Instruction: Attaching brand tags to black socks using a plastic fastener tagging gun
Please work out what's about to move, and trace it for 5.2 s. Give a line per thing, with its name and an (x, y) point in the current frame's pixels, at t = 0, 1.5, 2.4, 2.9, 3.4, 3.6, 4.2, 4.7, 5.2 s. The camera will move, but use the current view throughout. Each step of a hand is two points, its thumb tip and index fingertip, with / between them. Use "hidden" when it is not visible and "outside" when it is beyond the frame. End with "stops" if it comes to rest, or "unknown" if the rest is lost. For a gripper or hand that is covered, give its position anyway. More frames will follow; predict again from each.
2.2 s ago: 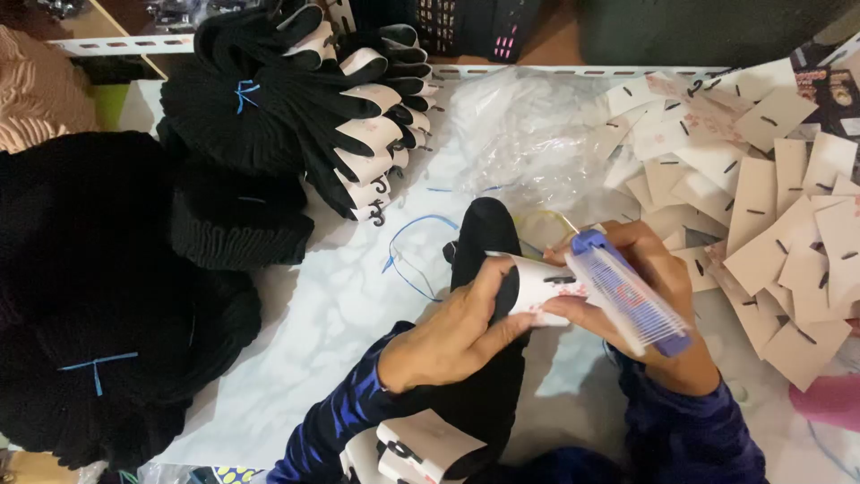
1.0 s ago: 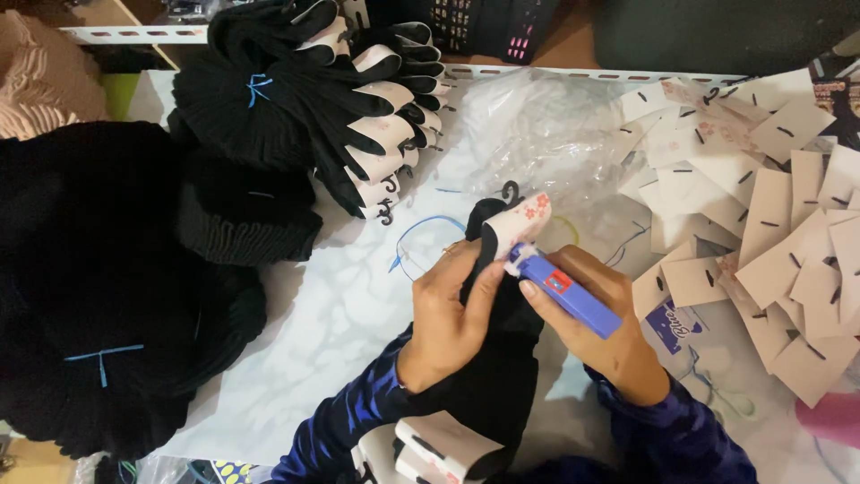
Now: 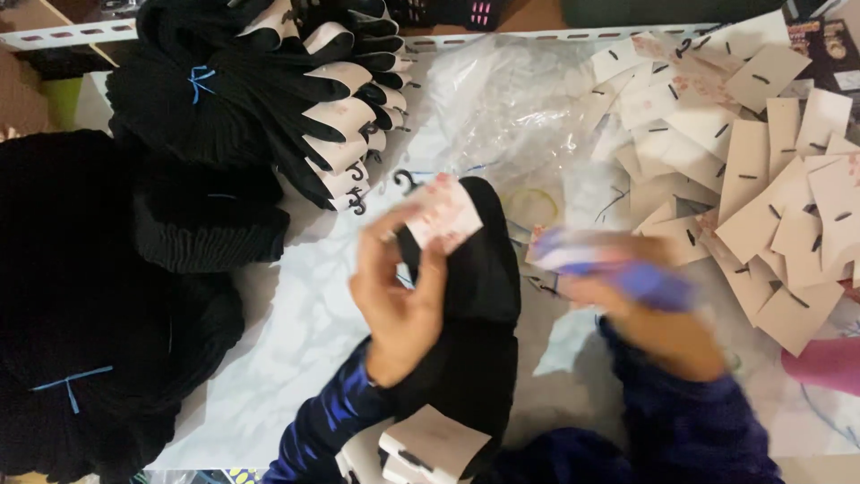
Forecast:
blue tagging gun: (621, 273) (611, 270) (593, 253) (559, 286) (528, 279) (537, 280) (548, 270) (615, 264) (633, 253)
clear plastic fastener strip: (571, 254) (639, 338) (557, 260) (497, 281) (476, 264) (480, 263) (512, 227) (549, 246) (601, 235)
bundle of black socks: (464, 343) (459, 351) (474, 371) (468, 362) (481, 365) (482, 369) (495, 364) (435, 317) (435, 314)
floral brand tag with hook: (442, 214) (472, 442) stops
floral brand tag with hook: hidden (510, 259) (504, 268) (460, 220) (482, 220) (482, 217) (495, 219) (417, 389) (417, 389)
left hand: (436, 246)/(412, 212) (481, 282)/(469, 235) (491, 291)/(484, 246) (454, 244)/(447, 250) (467, 264)/(465, 248) (488, 288)/(451, 219) (481, 277)/(461, 233) (416, 209)/(434, 238) (420, 229)/(412, 226)
right hand: (572, 288)/(546, 263) (534, 264)/(531, 233) (536, 282)/(551, 216) (517, 291)/(528, 272) (494, 277)/(506, 269) (500, 286)/(510, 271) (538, 260)/(518, 287) (609, 270)/(610, 242) (618, 267)/(610, 239)

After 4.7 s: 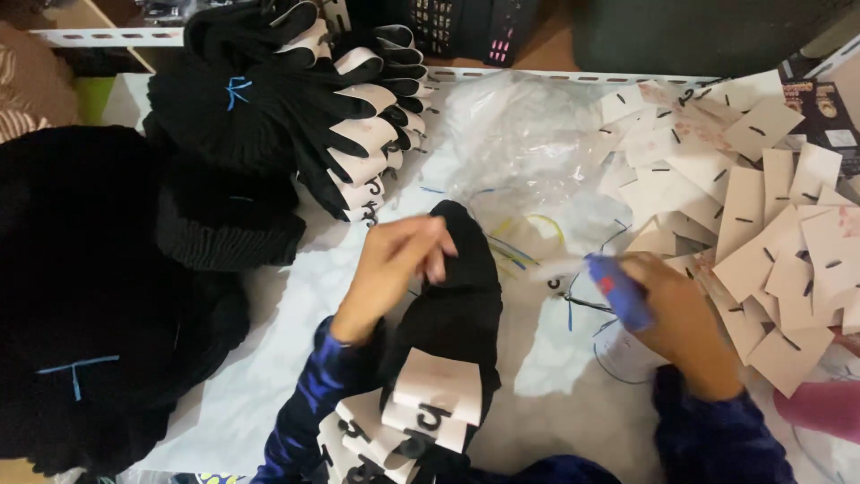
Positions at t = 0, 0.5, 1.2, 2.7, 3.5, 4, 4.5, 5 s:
blue tagging gun: (617, 292) (633, 283) (719, 262) (536, 293) (530, 304) (549, 284) (652, 285) (672, 300)
clear plastic fastener strip: (554, 270) (607, 262) (749, 242) (473, 290) (466, 297) (508, 239) hidden hidden
bundle of black socks: (446, 329) (441, 328) (448, 329) (457, 344) (474, 361) (503, 367) (452, 348) (464, 329)
floral brand tag with hook: hidden (585, 271) hidden (446, 219) (480, 234) (527, 229) (417, 390) (417, 390)
left hand: (435, 224)/(449, 254) (432, 245)/(425, 241) (453, 265)/(426, 210) (444, 242)/(440, 242) (474, 280)/(481, 259) (488, 282)/(472, 242) (429, 235)/(401, 268) (467, 240)/(462, 210)
right hand: (611, 298)/(613, 271) (618, 296)/(613, 268) (630, 250)/(652, 233) (498, 297)/(509, 279) (490, 298)/(510, 295) (532, 277)/(519, 302) (673, 305)/(653, 259) (663, 320)/(652, 278)

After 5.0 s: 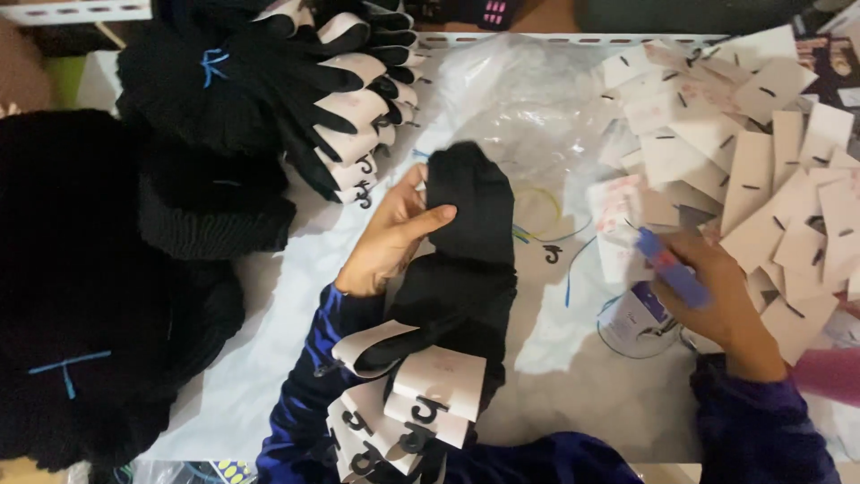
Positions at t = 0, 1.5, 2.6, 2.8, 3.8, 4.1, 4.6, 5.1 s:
blue tagging gun: (671, 266) (642, 249) (558, 257) (555, 252) (595, 280) (689, 280) (647, 270) (641, 262)
clear plastic fastener strip: hidden (613, 284) (494, 244) (507, 233) (570, 246) (588, 235) (608, 223) (605, 220)
bundle of black socks: (454, 307) (480, 345) (476, 333) (475, 334) (486, 359) (432, 333) (443, 382) (209, 159)
floral brand tag with hook: (439, 379) (439, 379) (439, 379) (439, 379) (439, 379) (415, 382) (442, 454) hidden
floral brand tag with hook: (617, 226) (531, 217) (484, 163) (488, 161) (515, 224) (332, 365) (351, 412) (31, 200)
left hand: (455, 214)/(449, 181) (505, 247)/(526, 195) (467, 196)/(460, 178) (471, 207)/(466, 189) (493, 261)/(466, 201) (379, 257)/(414, 268) (401, 366)/(413, 276) (126, 181)/outside
right hand: (660, 287)/(650, 244) (543, 262)/(551, 198) (520, 253)/(522, 237) (513, 249)/(531, 248) (569, 288)/(560, 305) (651, 287)/(696, 280) (625, 270)/(658, 255) (615, 254)/(651, 254)

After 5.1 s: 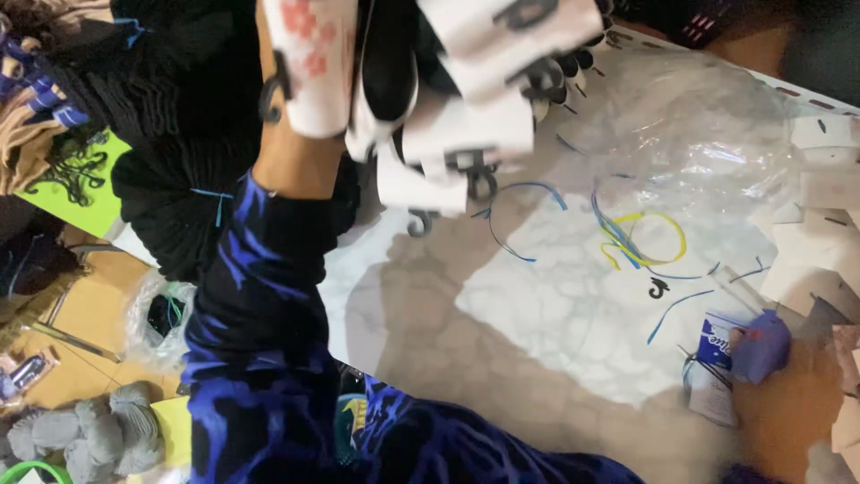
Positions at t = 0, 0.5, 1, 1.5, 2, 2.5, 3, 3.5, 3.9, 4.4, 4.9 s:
blue tagging gun: (759, 346) (748, 345) (752, 343) outside outside outside outside (793, 316) outside (802, 409) (795, 413)
clear plastic fastener strip: (735, 288) (723, 289) (729, 288) hidden hidden hidden hidden hidden hidden (773, 399) (805, 395)
bundle of black socks: (430, 81) (382, 29) (429, 62) stops
bundle of black socks: (371, 127) (371, 127) (370, 160) (592, 344) (572, 395) (518, 346) (564, 362) (563, 368) (582, 381) (579, 398) (577, 395)
floral brand tag with hook: hidden hidden hidden hidden hidden hidden hidden hidden outside (737, 345) (717, 357)
floral brand tag with hook: hidden hidden hidden hidden hidden hidden (850, 302) (817, 340) stops
left hand: (377, 73)/outside (371, 62)/(324, 11) (358, 172)/(329, 106) (506, 390)/(518, 331) (595, 426)/(568, 329) (536, 318)/(567, 299) (587, 351)/(606, 334) (570, 355)/(585, 341) (672, 366)/(719, 314) (689, 338)/(703, 330) (662, 347)/(672, 332)
right hand: (732, 327)/(775, 343) (730, 335)/(777, 352) (731, 333)/(781, 342) outside outside outside (848, 344)/outside (776, 318)/(795, 309) outside (696, 379)/(750, 322) (703, 371)/(765, 340)

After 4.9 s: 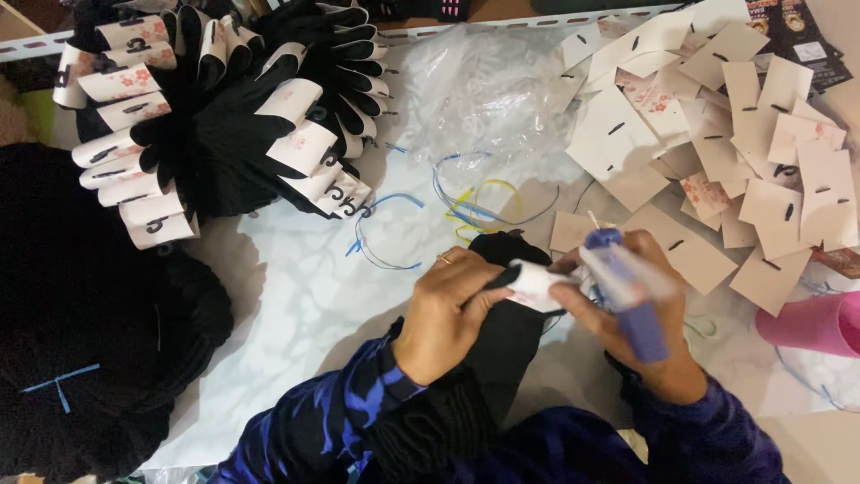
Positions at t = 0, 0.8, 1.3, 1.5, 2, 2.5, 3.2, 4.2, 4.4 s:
blue tagging gun: (626, 293) (554, 326) (552, 326) (557, 316) (698, 308) (658, 268) (609, 307) (539, 317) (540, 314)
clear plastic fastener strip: (626, 274) (500, 304) (498, 324) (531, 280) hidden hidden (578, 311) (490, 298) (495, 286)
bundle of black socks: (470, 370) (465, 376) (480, 374) (481, 371) (456, 335) (449, 354) (458, 377) (450, 377) (454, 383)
floral brand tag with hook: (537, 285) (505, 253) (510, 254) (523, 245) (384, 439) stops
floral brand tag with hook: (622, 270) (622, 270) (622, 270) (622, 270) (622, 270) (611, 248) (532, 283) (489, 247) (495, 248)
left hand: (507, 294)/(507, 278) (482, 281)/(476, 263) (500, 319)/(512, 283) (509, 308)/(516, 268) (334, 289)/(416, 360) (509, 281)/(518, 273) (502, 291)/(502, 264) (472, 276)/(466, 253) (481, 287)/(477, 279)
right hand: (555, 294)/(582, 244) (519, 325)/(531, 321) (515, 332)/(519, 318) (537, 313)/(524, 327) (646, 310)/(650, 304) (624, 273)/(638, 258) (534, 319)/(548, 277) (506, 318)/(517, 314) (507, 311)/(524, 318)

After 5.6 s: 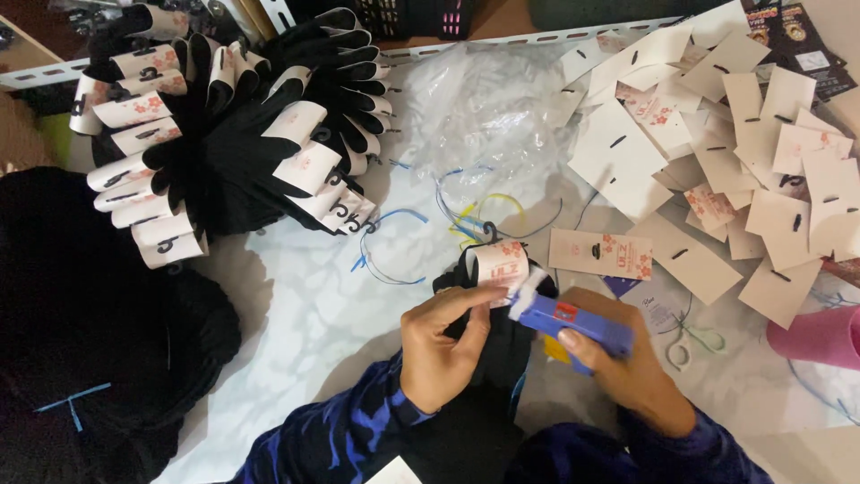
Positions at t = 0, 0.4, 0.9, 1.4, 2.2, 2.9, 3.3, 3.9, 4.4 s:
blue tagging gun: (570, 321) (579, 324) (532, 330) (525, 324) (526, 326) (502, 317) (507, 330) (514, 339) (542, 317)
clear plastic fastener strip: (525, 292) (624, 258) (588, 287) (636, 270) (528, 279) (633, 249) (597, 315) (570, 315) (614, 266)
floral brand tag with hook: (501, 268) (519, 284) hidden hidden hidden (474, 295) stops
left hand: (484, 311)/(500, 292) (505, 343)/(518, 318) (524, 378)/(537, 333) (518, 370)/(532, 332) (531, 364)/(510, 350) (509, 356)/(498, 342) (515, 369)/(509, 340) (513, 371)/(506, 345) (499, 359)/(492, 322)
right hand: (563, 337)/(545, 336) (616, 321)/(598, 282) (564, 313)/(546, 265) (619, 298)/(634, 274) (546, 308)/(529, 297) (618, 276)/(616, 265) (619, 314)/(605, 303) (597, 302)/(581, 300) (553, 351)/(557, 298)

